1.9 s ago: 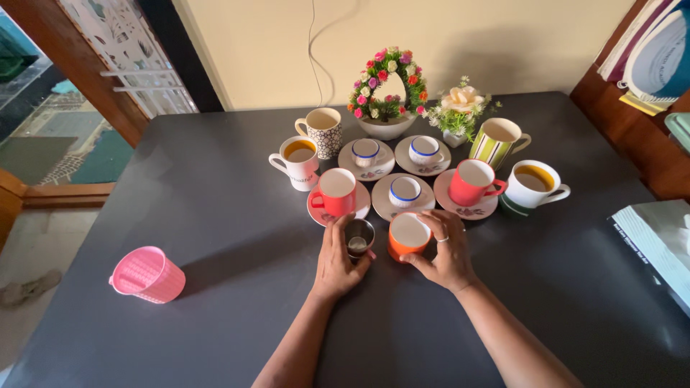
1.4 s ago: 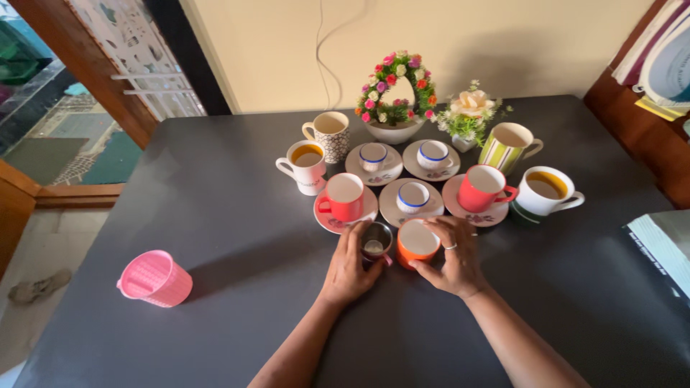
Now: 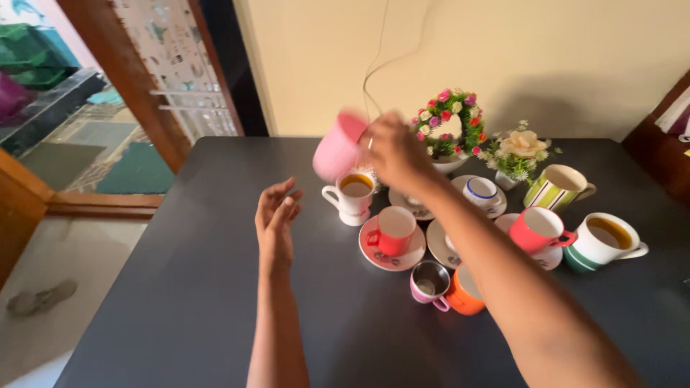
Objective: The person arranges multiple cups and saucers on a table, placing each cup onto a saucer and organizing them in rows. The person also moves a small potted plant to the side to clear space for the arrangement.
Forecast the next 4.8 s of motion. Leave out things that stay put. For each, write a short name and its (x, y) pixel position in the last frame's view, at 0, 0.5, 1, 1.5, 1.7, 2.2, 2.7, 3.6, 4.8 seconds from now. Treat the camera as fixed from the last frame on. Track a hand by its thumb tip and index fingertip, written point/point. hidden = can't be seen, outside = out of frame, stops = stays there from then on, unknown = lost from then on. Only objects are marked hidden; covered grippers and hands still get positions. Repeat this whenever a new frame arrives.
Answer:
pink plastic cup: (340, 147) (378, 109) (378, 128) (389, 138) stops
red cup: (395, 231) (395, 231) (395, 231) (395, 231) (395, 231) (395, 231) (395, 231) (385, 217) (396, 224)
floral saucer: (392, 245) (392, 245) (392, 245) (392, 245) (392, 245) (392, 245) (388, 237) (385, 231) (404, 240)
left hand: (294, 204)/(287, 186) (307, 217)/(304, 208) (307, 217)/(306, 208) (321, 234)/(323, 225) (336, 237)/(339, 232) (356, 228)/(352, 228) (354, 234)/(347, 224) (349, 221)/(339, 216) (377, 246)/(379, 251)
right hand: (366, 155)/(359, 144) (378, 117)/(384, 111) (390, 132)/(391, 135) (404, 126)/(397, 125) (440, 140)/(435, 138) (543, 239)/(542, 238) (535, 240)/(538, 236) (509, 249)/(516, 246) (527, 263)/(535, 259)

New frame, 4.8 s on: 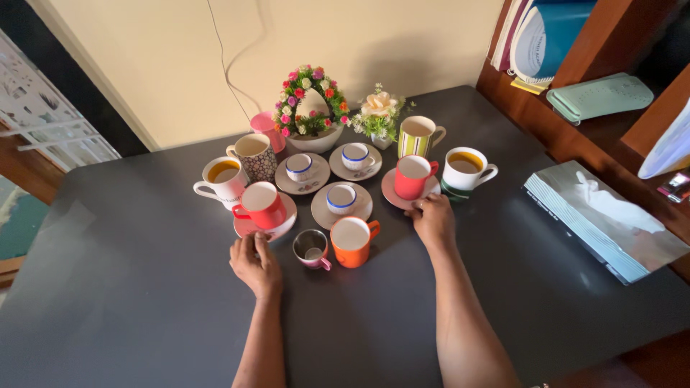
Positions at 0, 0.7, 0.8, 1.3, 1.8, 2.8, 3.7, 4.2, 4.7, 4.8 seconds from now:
red cup: (262, 206) (263, 204) (263, 202) (258, 203) (259, 197) (250, 184) stops
floral saucer: (265, 219) (267, 217) (268, 215) (263, 216) (263, 211) (257, 201) stops
red cup: (412, 178) (418, 167) (418, 167) (417, 167) (417, 165) stops
floral saucer: (410, 189) (415, 178) (415, 178) (416, 177) stops
white footed mug: (225, 181) (225, 181) (225, 181) (225, 181) (225, 181) (225, 181) (225, 181) (202, 172) (197, 179) (197, 179)
black-and-white patterned mug: (256, 157) (256, 157) (256, 157) (256, 157) (256, 157) (256, 157) (243, 151) (238, 146) stops
left hand: (258, 233)/(264, 237) (248, 233)/(224, 223) (248, 234)/(224, 223) (244, 233)/(222, 224) (247, 232)/(236, 225) (234, 220)/(221, 213) (282, 155)/(279, 158) (233, 146)/(223, 141) (210, 185)/(198, 182) (207, 180)/(192, 176)
right hand: (409, 210)/(414, 205) (412, 203)/(421, 194) (410, 200)/(419, 194) (414, 198)/(423, 197) (412, 196)/(422, 192) (403, 192)/(415, 181) (378, 201)/(378, 193) stops

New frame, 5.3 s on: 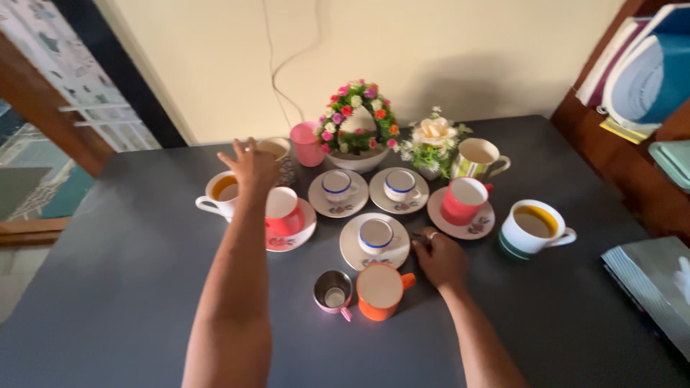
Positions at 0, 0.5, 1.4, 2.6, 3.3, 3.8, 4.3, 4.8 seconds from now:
small pink steel-lined mug: (333, 292) (333, 292) (333, 292) (333, 292) (333, 292) (333, 292) (331, 293) (315, 262)
white mug with green base: (529, 228) (529, 228) (535, 206) (526, 213) stops
green striped mug: (475, 160) (475, 160) (475, 160) (483, 164) (485, 169) stops
left hand: (273, 168)/(267, 157) (316, 176)/(310, 164) (320, 247)/(326, 238) (318, 244)/(324, 234) (335, 247)/(344, 246) (336, 247)/(351, 251) (324, 314)/(345, 262) (331, 273)/(327, 236)
right hand: (415, 241)/(417, 232) (420, 234)/(422, 230) (511, 218)/(551, 214) (503, 166)/(490, 161) (414, 247)/(413, 256) (414, 247)/(415, 250) (415, 241)/(422, 241) (412, 247)/(420, 235)

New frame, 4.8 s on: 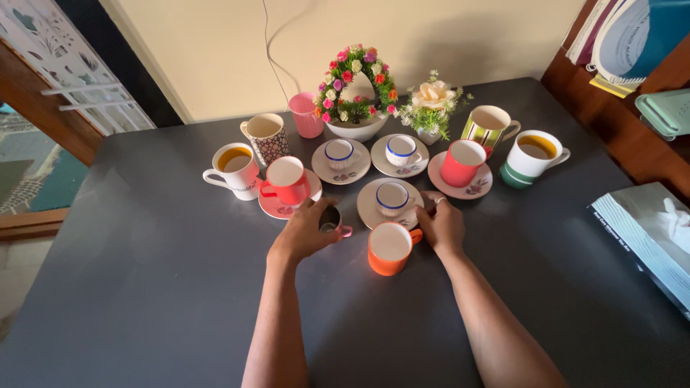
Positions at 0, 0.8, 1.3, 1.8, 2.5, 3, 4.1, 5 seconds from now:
small pink steel-lined mug: (329, 221) (335, 229) (340, 236) (305, 243) stops
red cup: (288, 180) (288, 180) (288, 180) (288, 180) (288, 180) (286, 186) (264, 206) (264, 206)
floral saucer: (291, 194) (291, 194) (291, 194) (291, 194) (300, 194) (289, 200) (266, 219) (266, 219)
red cup: (463, 164) (463, 164) (463, 164) (463, 164) (463, 164) (463, 160) (461, 163) (492, 180)
floral saucer: (459, 176) (459, 176) (459, 176) (459, 176) (459, 174) (460, 174) (459, 176) (485, 191)
blue-rimmed white teacup: (391, 198) (391, 198) (385, 198) (384, 197) (384, 197) (384, 197) (354, 202) (336, 199)
floral saucer: (390, 206) (390, 206) (384, 205) (384, 205) (384, 205) (384, 205) (356, 208) (339, 207)
left hand: (343, 234)/(335, 200) (351, 201)/(348, 192) (350, 248)/(339, 233) (377, 242)/(367, 196) (290, 201)/(271, 175) (278, 215)/(245, 191) (357, 234)/(361, 227) (332, 232)/(336, 229)
right hand: (417, 207)/(424, 195) (419, 204)/(425, 197) (408, 210)/(416, 196) (417, 204)/(424, 192) (431, 196)/(421, 175) (427, 194)/(421, 179) (436, 203)/(439, 181) (408, 184)/(403, 175)

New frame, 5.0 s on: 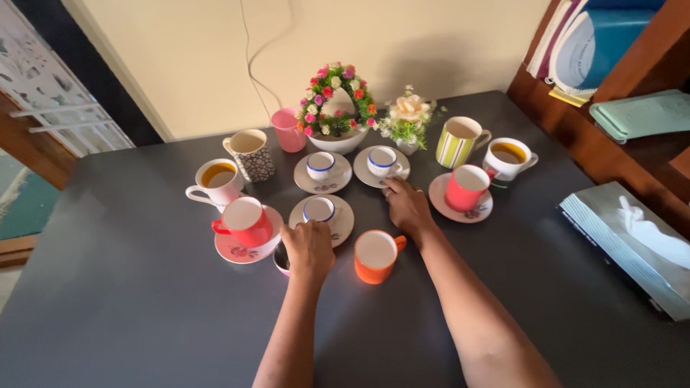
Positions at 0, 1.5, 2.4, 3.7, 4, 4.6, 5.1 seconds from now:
blue-rimmed white teacup: (318, 211) (315, 204) (296, 181) (299, 170) (301, 169) (295, 173) (293, 172)
floral saucer: (321, 219) (316, 212) (296, 189) (299, 178) (300, 177) (295, 180) (293, 180)
blue-rimmed white teacup: (320, 166) (347, 162) (348, 161) (358, 159) (355, 157) (349, 159) (347, 160)
floral saucer: (322, 174) (348, 171) (348, 169) (356, 167) (356, 167) (351, 169) (347, 169)
blue-rimmed white teacup: (382, 162) (415, 163) stops
floral saucer: (382, 168) (410, 171) stops
left hand: (316, 244)/(320, 241) (321, 236)/(318, 233) (314, 224)/(312, 213) (306, 199)/(303, 194) (307, 198)/(304, 194) (313, 198)/(309, 198) (323, 193)/(318, 187)
right hand: (388, 193)/(383, 185) (368, 191)/(371, 176) (363, 205)/(353, 182) (373, 191)/(359, 182) (370, 190)/(356, 181) (365, 191)/(348, 184) (373, 177)/(371, 157)

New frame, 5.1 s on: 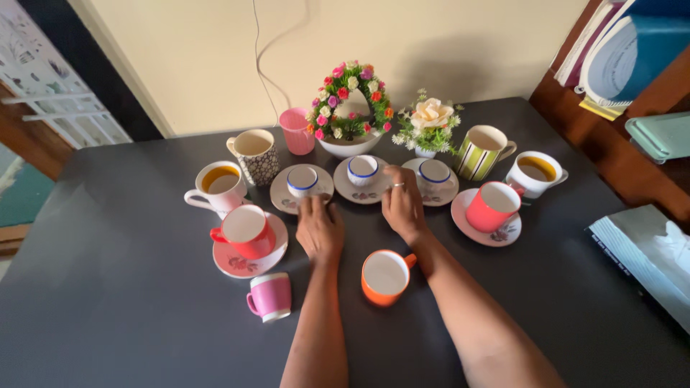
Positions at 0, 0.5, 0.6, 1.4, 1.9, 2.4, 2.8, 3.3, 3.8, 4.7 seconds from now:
left hand: (334, 204)/(329, 198) (355, 209)/(358, 197) (354, 209)/(358, 197) (352, 210)/(356, 197) (323, 214)/(323, 208) (314, 214)/(313, 209) (317, 219)/(316, 213) (328, 218)/(326, 202) (358, 220)/(363, 200) (326, 218)/(322, 210)
right hand: (389, 189)/(388, 168) (381, 179)/(382, 158) (380, 177)/(383, 160) (378, 179)/(386, 162) (425, 198)/(431, 196) (426, 206)/(424, 202) (419, 208)/(427, 204) (409, 208)/(413, 201) (383, 222)/(380, 201) (384, 215)/(381, 202)

